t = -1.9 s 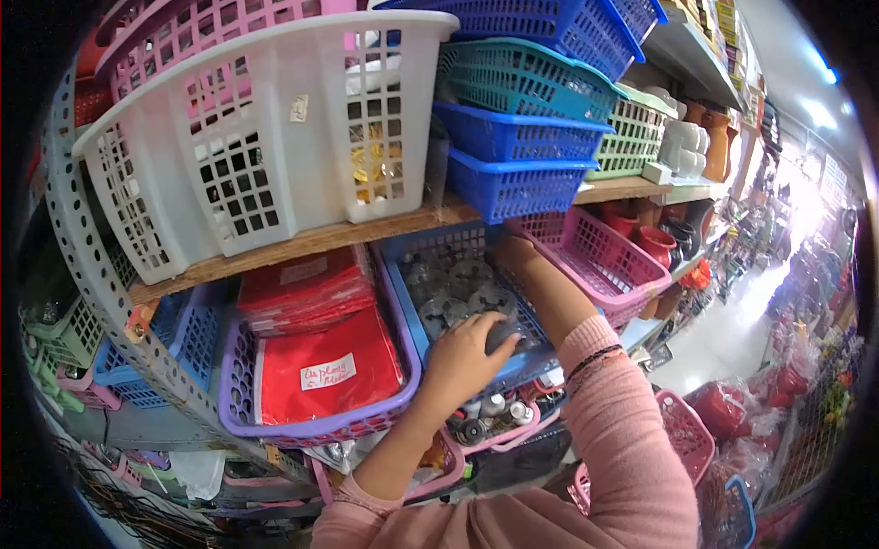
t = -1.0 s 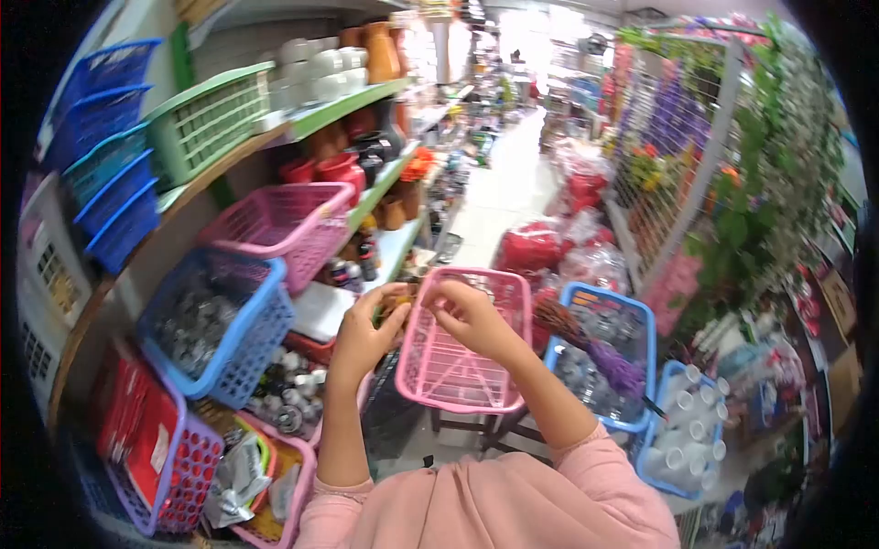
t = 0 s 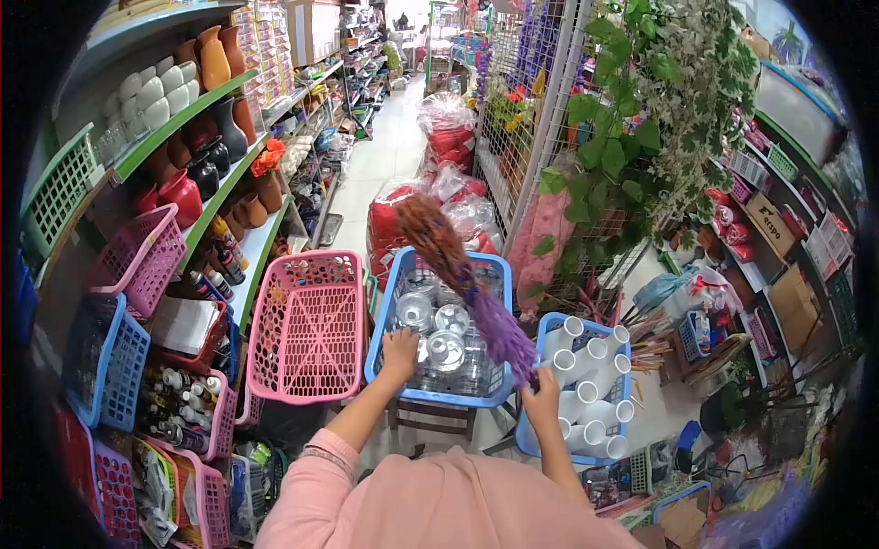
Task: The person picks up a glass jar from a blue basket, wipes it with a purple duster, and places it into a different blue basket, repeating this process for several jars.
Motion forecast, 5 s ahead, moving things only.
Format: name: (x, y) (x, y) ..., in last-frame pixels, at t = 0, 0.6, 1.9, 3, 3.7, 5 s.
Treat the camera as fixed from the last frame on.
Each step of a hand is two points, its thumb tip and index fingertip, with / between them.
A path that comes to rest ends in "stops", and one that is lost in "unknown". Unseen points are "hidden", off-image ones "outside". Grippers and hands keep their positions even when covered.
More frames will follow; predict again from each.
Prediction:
purple and brown feather duster: (475, 295) (516, 334) (481, 336) (460, 373) (462, 357) (460, 352)
clear glass jar: (409, 349) (411, 348) (410, 337) (395, 360) (398, 358) (388, 342)
left hand: (410, 353)/(416, 340) (413, 360)/(415, 338) (421, 353)/(401, 318) (417, 375)/(403, 344) (411, 381)/(407, 350) (367, 365)/(380, 328)
right hand: (527, 382)/(530, 374) (541, 409)/(545, 404) (522, 405)/(528, 398) (528, 415)/(535, 405) (527, 406)/(534, 395) (515, 407)/(517, 403)

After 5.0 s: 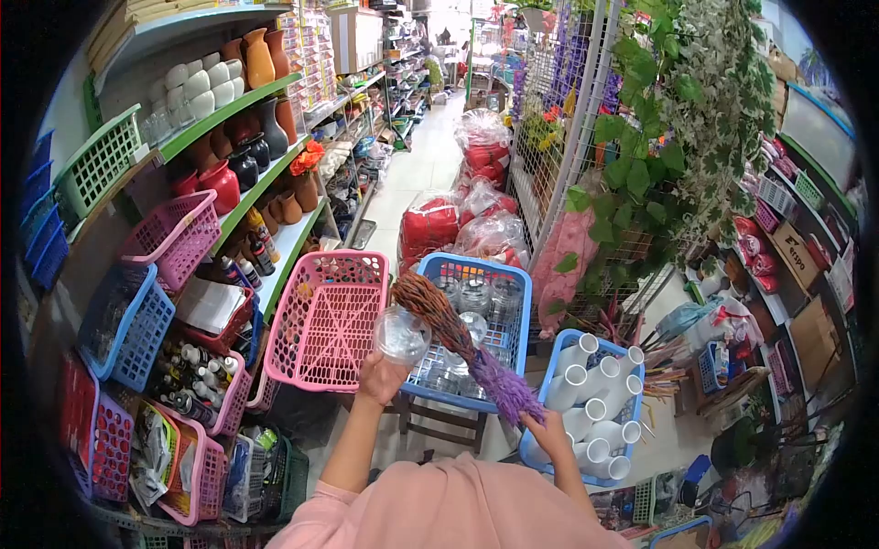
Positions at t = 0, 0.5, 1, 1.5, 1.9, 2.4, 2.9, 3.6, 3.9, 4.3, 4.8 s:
purple and brown feather duster: (474, 357) (466, 367) (460, 372) (472, 357) (453, 361) (494, 344) (460, 377) (467, 369) (470, 366) (490, 332) (447, 314)
clear glass jar: (402, 335) (373, 327) (379, 332) (389, 323) (380, 308) (404, 309) (406, 328) (423, 339) (420, 337) (410, 330) (358, 320)
left hand: (380, 352)/(398, 322) (361, 325)/(376, 310) (376, 325)/(374, 306) (373, 326)/(385, 311) (359, 304)/(382, 299) (408, 330)/(386, 281) (417, 354)/(398, 289) (434, 366)/(415, 298) (429, 363)/(411, 300) (418, 354)/(385, 289) (369, 337)/(334, 293)
right hand: (520, 414)/(523, 411) (516, 421)/(519, 420) (520, 421)/(525, 414) (524, 412)/(532, 407) (508, 416)/(519, 410) (514, 422)/(524, 417) (492, 452)/(507, 452) (494, 446)/(508, 446) (494, 442)/(508, 443) (502, 403)/(516, 408) (471, 367)/(500, 353)

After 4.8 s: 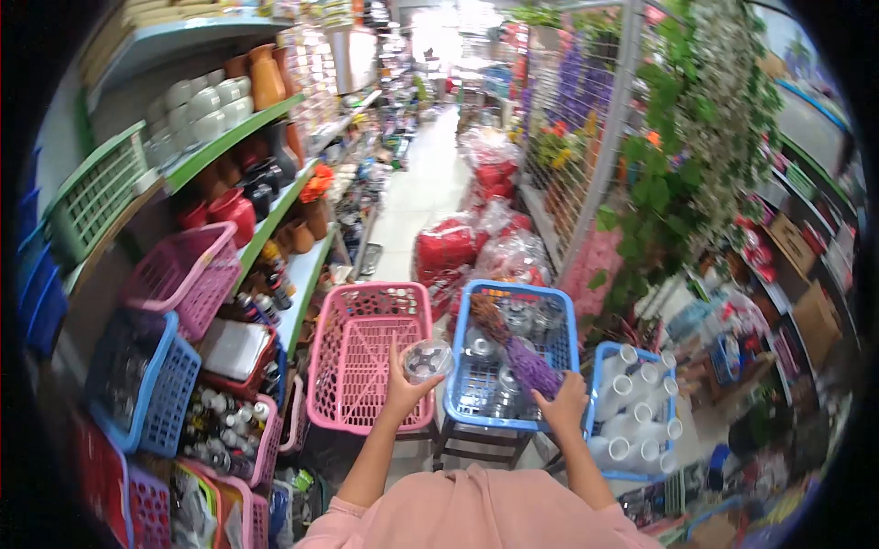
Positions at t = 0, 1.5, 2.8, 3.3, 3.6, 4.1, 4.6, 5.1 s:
purple and brown feather duster: (512, 344) hidden hidden (472, 379) (472, 379) (516, 354) (536, 347) (577, 365)
clear glass jar: (427, 361) (119, 336) (129, 327) hidden hidden hidden hidden hidden
left hand: (443, 378)/(395, 334) (132, 396)/(116, 386) (134, 397)/(120, 388) (147, 381)/(134, 365) (277, 389)/(272, 368) (481, 405)/(481, 390) (519, 408)/(487, 398) (516, 403)/(484, 383)
right hand: (536, 392)/(563, 375) (129, 353)/(107, 307) (155, 340)/(129, 327) (163, 345)/(164, 335) (309, 382)/(317, 374) (555, 411)/(563, 406) (558, 408)/(573, 396) (594, 438)/(605, 424)

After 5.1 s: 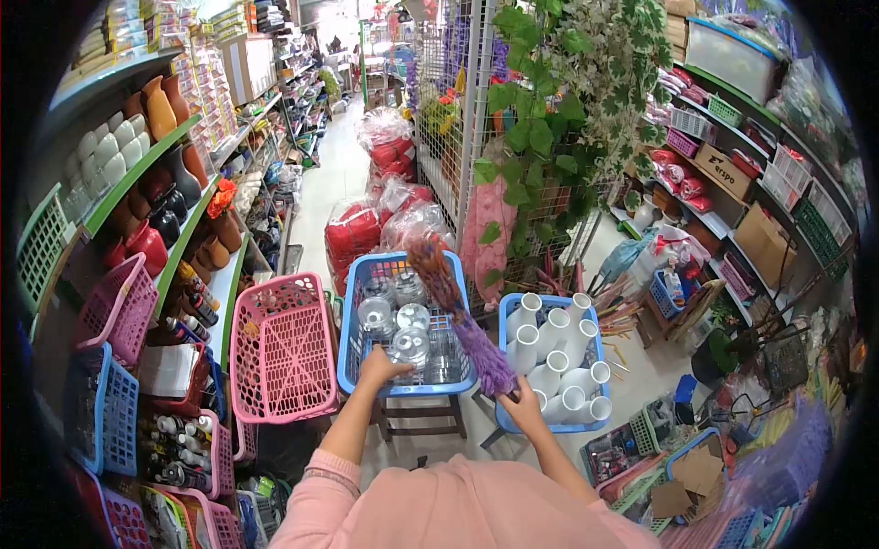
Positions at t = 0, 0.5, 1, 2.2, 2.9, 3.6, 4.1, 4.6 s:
purple and brown feather duster: (463, 321) (435, 364) (444, 370) (471, 363) (471, 369) (461, 367) (445, 373) (418, 373)
clear glass jar: (389, 360) (367, 341) (368, 336) (411, 349) (413, 349) (375, 336) (377, 339) (370, 350)
left hand: (413, 370)/(381, 356) (353, 337)/(360, 319) (342, 323)/(367, 311) (415, 356)/(409, 335) (423, 355)/(418, 335) (352, 337)/(372, 317) (357, 330)/(371, 316) (341, 340)/(376, 326)
right hand: (498, 395)/(510, 378) (497, 410)/(501, 393) (513, 411)/(523, 406) (528, 414)/(535, 411) (530, 418)/(541, 413) (514, 419)/(525, 416) (507, 416)/(518, 411) (481, 405)/(491, 398)

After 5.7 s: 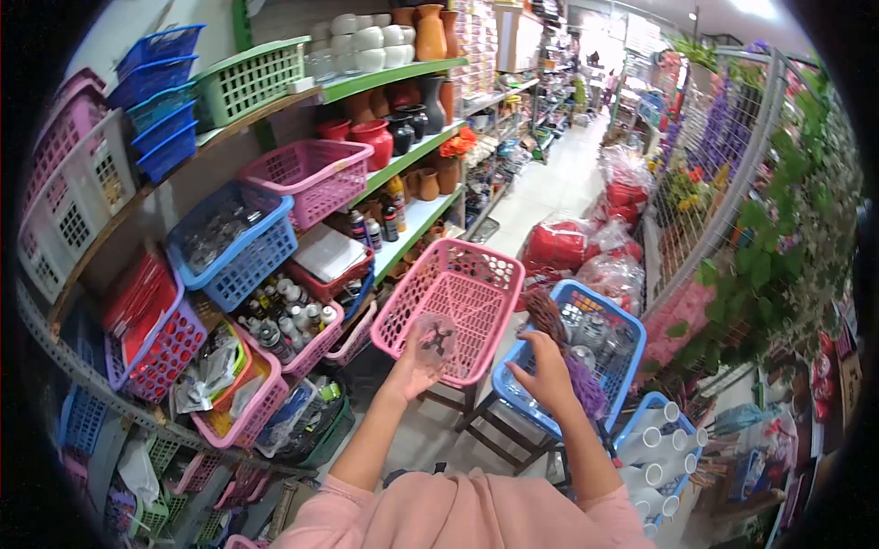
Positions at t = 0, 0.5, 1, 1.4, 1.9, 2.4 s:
clear glass jar: (435, 338) (304, 310) (235, 203) (240, 199) (254, 217) (242, 200)
left hand: (408, 329)/(439, 339) (293, 305)/(304, 301) (207, 245)/(203, 237) (212, 256)/(216, 247) (215, 252)/(215, 245) (216, 249)/(213, 246)
right hand: (512, 367)/(524, 338) (325, 315)/(321, 290) (241, 206)/(255, 192) (251, 204)/(256, 194) (261, 220)/(264, 212) (235, 199)/(240, 188)

